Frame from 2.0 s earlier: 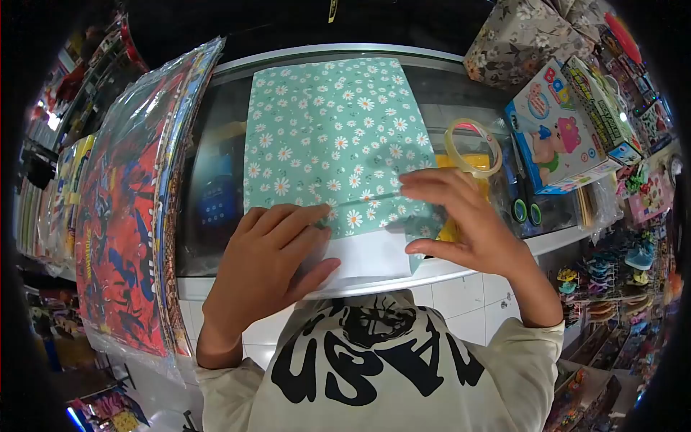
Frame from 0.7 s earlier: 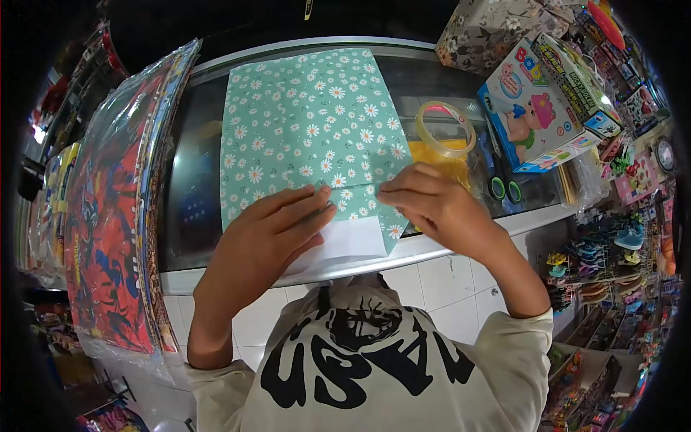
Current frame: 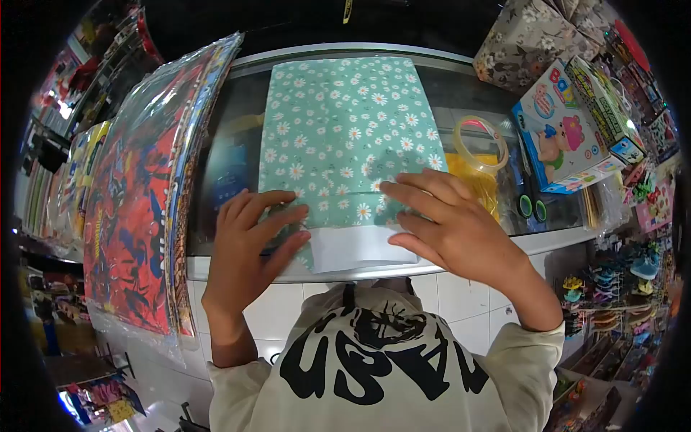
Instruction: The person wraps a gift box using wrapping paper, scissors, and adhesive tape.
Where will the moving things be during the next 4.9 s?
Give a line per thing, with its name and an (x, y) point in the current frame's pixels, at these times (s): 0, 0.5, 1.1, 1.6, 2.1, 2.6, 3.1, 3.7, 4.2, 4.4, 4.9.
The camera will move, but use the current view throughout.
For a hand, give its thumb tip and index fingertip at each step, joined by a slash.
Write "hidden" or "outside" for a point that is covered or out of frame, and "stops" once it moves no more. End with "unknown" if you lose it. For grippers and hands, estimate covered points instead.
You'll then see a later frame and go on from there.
mint green daisy-print wrapping paper: (352, 149) (343, 145) (341, 142) (337, 145) (341, 148) (344, 149) (348, 147) (353, 144) (351, 142) stops
left hand: (301, 238)/(299, 211) (293, 242)/(283, 209) (298, 256)/(304, 219) (302, 256)/(304, 217) (298, 258)/(300, 220) (337, 267)/(334, 208) (348, 279)/(352, 223) stops
right hand: (399, 245)/(402, 220) (350, 240)/(323, 225) (355, 246)/(318, 225) (365, 242)/(356, 223) (373, 242)/(353, 226) (377, 265)/(354, 226) (400, 274)/(390, 204) (451, 209)/(448, 181) (447, 213)/(427, 192) (448, 223)/(427, 196) (413, 232)/(403, 176)

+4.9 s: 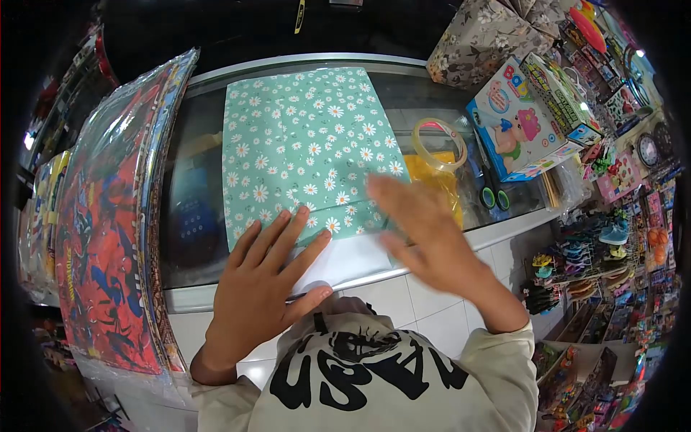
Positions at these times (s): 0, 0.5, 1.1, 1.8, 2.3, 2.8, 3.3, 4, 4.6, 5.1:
left hand: (325, 290)/(323, 236) (324, 291)/(321, 236) (235, 281)/(185, 227) (319, 284)/(305, 227) (331, 269)/(309, 213) (383, 270)/(373, 207) (390, 287)/(370, 222) (381, 284)/(353, 240) (354, 291)/(325, 219) (356, 302)/(293, 218)
right hand: (384, 238)/(370, 186) (399, 239)/(405, 186) (341, 301)/(336, 231) (355, 279)/(368, 229) (400, 231)/(410, 188) (399, 228)/(399, 195) (399, 232)/(393, 205) (364, 244)/(338, 209) (362, 245)/(341, 209) (312, 270)/(308, 210)

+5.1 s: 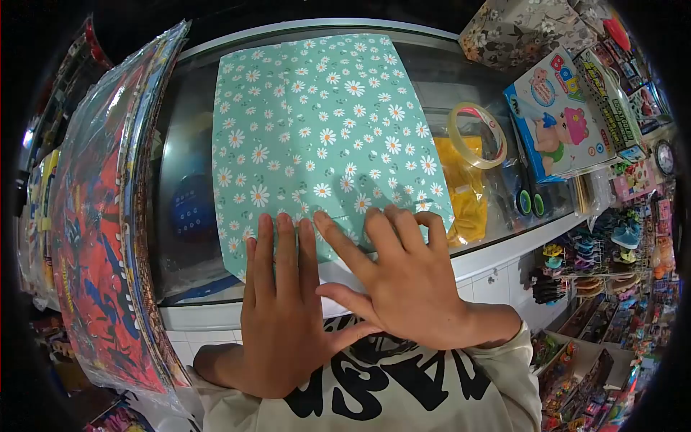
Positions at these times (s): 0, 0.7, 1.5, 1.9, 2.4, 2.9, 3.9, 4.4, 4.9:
mint green daisy-print wrapping paper: (324, 146) (331, 149) (333, 144) (330, 145) (336, 154) (327, 175) (327, 173) (342, 155) (349, 154)
left hand: (376, 322)/(303, 226) (374, 322)/(303, 226) (404, 315)/(362, 216) unknown
right hand: (327, 288)/(323, 218) (424, 247)/(416, 213) (429, 238)/(424, 205) (443, 231)/(434, 204) (431, 275)/(435, 213) (417, 293)/(412, 266) (426, 263)/(414, 245) (439, 277)/(438, 251) (438, 285)/(439, 252)

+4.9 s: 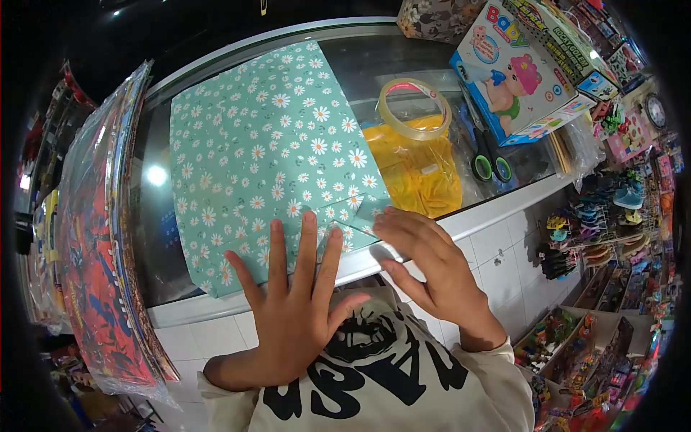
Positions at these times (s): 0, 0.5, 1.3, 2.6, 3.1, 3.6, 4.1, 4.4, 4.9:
mint green daisy-print wrapping paper: (270, 157) (269, 151) (266, 132) (265, 132) (250, 141) (239, 150) (221, 156) (219, 152) (212, 156)
left hand: (364, 296)/(332, 233) (370, 301)/(327, 228) (357, 292)/(328, 210) (354, 288)/(322, 205) (353, 293)/(276, 195) (259, 306)/(198, 253) (209, 275)/(202, 260) (201, 285)/(199, 268) (190, 285)/(187, 257)
right hand: (381, 269)/(373, 235) (388, 255)/(377, 215) (384, 236)/(368, 203) (363, 255)/(354, 207) (326, 254)/(324, 195) (320, 241)/(322, 195) (312, 241)/(256, 221) (293, 254)/(241, 229) (252, 292)/(216, 267)

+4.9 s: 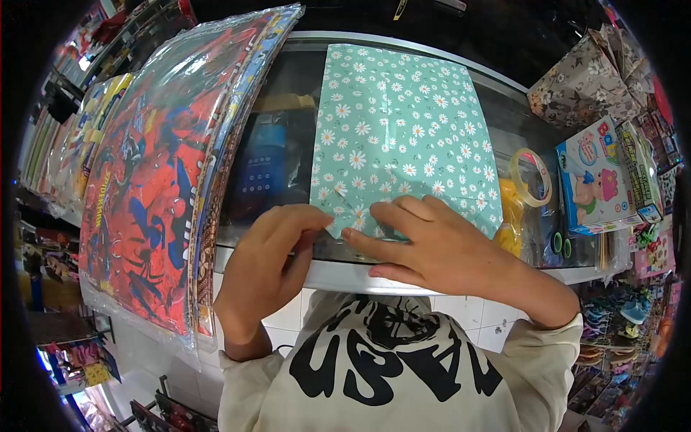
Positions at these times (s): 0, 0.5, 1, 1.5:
mint green daisy-print wrapping paper: (406, 135) (407, 135) (411, 141) (418, 145)
left hand: (301, 242)/(326, 214) (302, 239)/(328, 203) (302, 242)/(330, 211) (395, 293)/(375, 214)
right hand: (377, 274)/(353, 237) (370, 278)/(351, 241) (359, 290)/(345, 246) (407, 298)/(396, 221)

